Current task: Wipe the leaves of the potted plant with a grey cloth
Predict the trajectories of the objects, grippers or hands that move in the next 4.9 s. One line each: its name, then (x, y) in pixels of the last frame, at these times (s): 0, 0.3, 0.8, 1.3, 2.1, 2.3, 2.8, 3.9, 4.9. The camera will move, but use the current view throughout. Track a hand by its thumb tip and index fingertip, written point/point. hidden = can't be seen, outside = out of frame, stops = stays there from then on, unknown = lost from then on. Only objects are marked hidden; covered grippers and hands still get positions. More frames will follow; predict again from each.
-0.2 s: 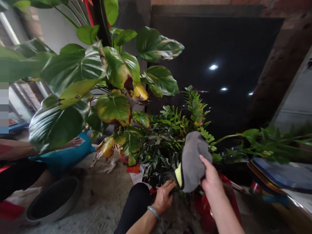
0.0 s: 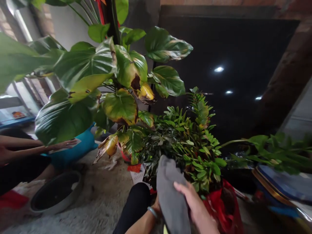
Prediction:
grey cloth with yellow underside: (172, 194) (205, 174) (177, 207) (178, 204) (169, 206) (147, 191) (145, 187) (165, 156) (173, 149)
right hand: (178, 181)/(177, 177) (209, 166)/(208, 165) (183, 193)/(182, 190) (182, 193)/(185, 187) (202, 175)/(200, 178) (198, 177)/(202, 181) (197, 181)/(199, 180) (200, 182)/(201, 179) (202, 184)/(202, 182)

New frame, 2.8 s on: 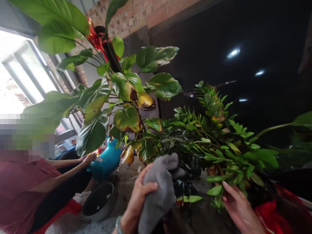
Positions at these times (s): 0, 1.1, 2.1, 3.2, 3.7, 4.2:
grey cloth with yellow underside: (158, 190) (173, 156) (178, 149) (188, 149) (179, 164) (161, 177)
left hand: (158, 183)/(154, 164) (173, 161)/(165, 144) (177, 151)/(171, 133) (186, 151)/(182, 135) (176, 164)/(174, 146) (158, 177)/(156, 158)
right hand: (220, 183)/(224, 183) (223, 184)/(227, 182) (226, 187)/(228, 185) (230, 188)/(233, 186) stops

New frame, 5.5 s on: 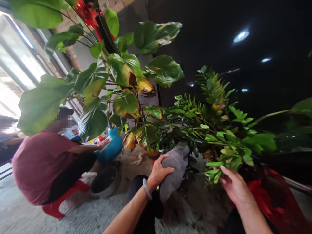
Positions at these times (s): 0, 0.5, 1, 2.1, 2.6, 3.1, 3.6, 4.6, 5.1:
grey cloth with yellow underside: (174, 169) (184, 157) (188, 185) (187, 178) (190, 143) (187, 133) (199, 152) (233, 158) (209, 151)
left hand: (172, 173)/(170, 159) (181, 162)/(177, 148) (183, 185)/(184, 168) (189, 170)/(190, 160) (191, 137)/(189, 131) (188, 126)/(184, 121) (202, 146)/(201, 134) (234, 153)/(231, 141) (210, 150)/(208, 136)
right hand: (219, 168)/(222, 167) (220, 168)/(223, 169) (218, 166)/(218, 166) (218, 167)/(220, 169) (219, 167)/(218, 165) (219, 166)/(217, 163) (219, 165)/(220, 166) (212, 168)/(217, 172) (217, 168)/(216, 169)

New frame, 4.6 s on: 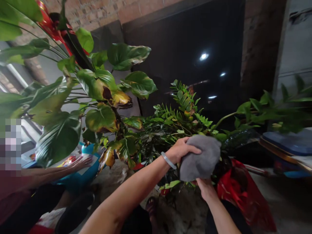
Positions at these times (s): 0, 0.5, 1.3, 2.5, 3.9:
grey cloth with yellow underside: (200, 157) (184, 155) (157, 166) (132, 168) (163, 217)
left hand: (200, 153)/(198, 142) (183, 154)/(182, 141) (153, 168)/(154, 148) (132, 170)/(128, 159) outside/(155, 209)
right hand: (190, 171)/(195, 173) (192, 170)/(193, 170) (195, 169)/(196, 170) (190, 169)/(193, 168) (186, 167)/(185, 168)

